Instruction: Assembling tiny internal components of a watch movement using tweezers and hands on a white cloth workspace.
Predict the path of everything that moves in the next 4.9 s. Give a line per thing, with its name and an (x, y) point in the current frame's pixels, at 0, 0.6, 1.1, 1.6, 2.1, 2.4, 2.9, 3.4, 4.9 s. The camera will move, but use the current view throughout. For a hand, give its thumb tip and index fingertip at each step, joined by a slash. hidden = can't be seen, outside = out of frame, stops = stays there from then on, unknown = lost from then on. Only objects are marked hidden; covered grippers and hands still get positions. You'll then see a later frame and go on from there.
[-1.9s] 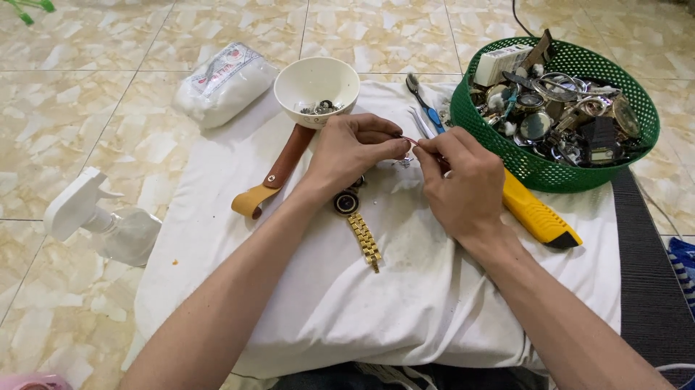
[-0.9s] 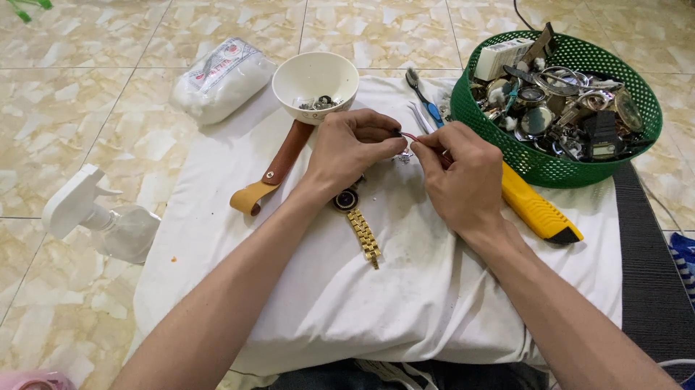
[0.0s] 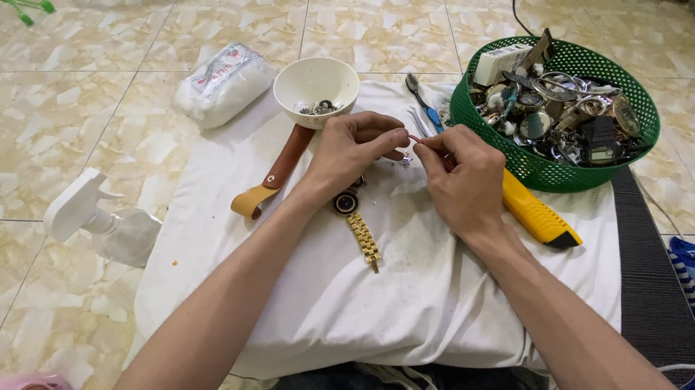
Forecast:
left hand: (408, 136)/(406, 125) (411, 145)/(399, 126) (406, 136)/(400, 124) (401, 133)/(402, 115) (401, 138)/(403, 115) (393, 131)/(400, 113) (380, 131)/(395, 114) (395, 152)/(392, 135) (386, 179)/(387, 162)
right hand: (419, 146)/(418, 143) (418, 141)/(420, 139) (418, 141)/(419, 138) (420, 141)/(424, 139) (419, 142)/(422, 137) (419, 138)/(424, 134) (423, 150)/(429, 141) (435, 152)/(437, 143) (425, 159)/(429, 143)

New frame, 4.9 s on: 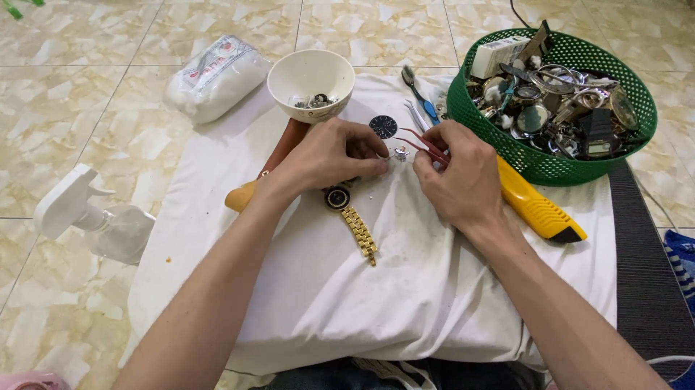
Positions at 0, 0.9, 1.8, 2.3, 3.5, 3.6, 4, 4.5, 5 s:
red curved tweezers: (426, 145) (429, 141) (425, 150) (416, 153) (418, 128) (425, 125) (405, 153) (412, 149) (409, 125)
white bowl of small watch parts: (311, 85) (309, 84) (333, 73) (345, 61) (372, 85) (368, 83) (351, 73) (357, 81) (362, 88)
left hand: (382, 175)/(383, 159) (330, 95)/(344, 131) (326, 111)/(295, 83) (321, 93)/(309, 57) (339, 99)/(329, 70) (336, 98)/(324, 71) (327, 101)/(315, 80) (326, 104)/(320, 82) (335, 103)/(315, 83)
right hand: (421, 155)/(425, 139) (418, 140)/(422, 134) (415, 151)/(421, 143) (413, 155)/(416, 154) (411, 132)/(411, 124) (419, 129)/(420, 119) (403, 152)/(403, 154) (408, 150)/(407, 147) (402, 122)/(407, 125)

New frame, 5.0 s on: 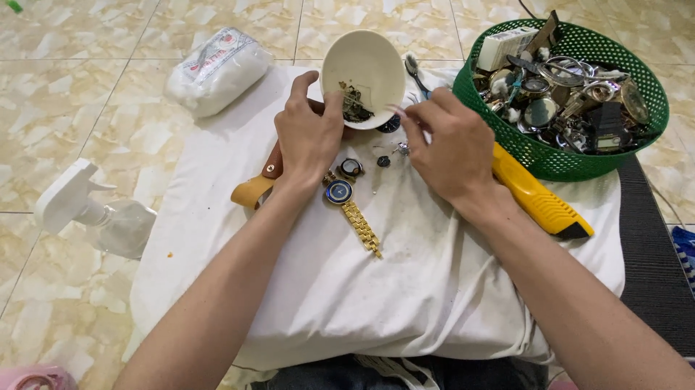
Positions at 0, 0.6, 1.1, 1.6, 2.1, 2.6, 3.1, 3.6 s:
red curved tweezers: (410, 117) (411, 131) (411, 132) (397, 116) (418, 150) (406, 150) (416, 139) (400, 108)
left hand: (335, 94)/(315, 74) (327, 95)/(310, 68) (328, 95)/(311, 67) (328, 96)/(310, 66) (326, 96)/(307, 61) stops
right hand: (404, 114)/(408, 117) (411, 134)/(413, 134) (410, 133)/(413, 136) (395, 116)/(395, 117) (419, 151)/(417, 150) (404, 152)/(405, 152) (411, 139)/(411, 137) (401, 111)/(400, 109)

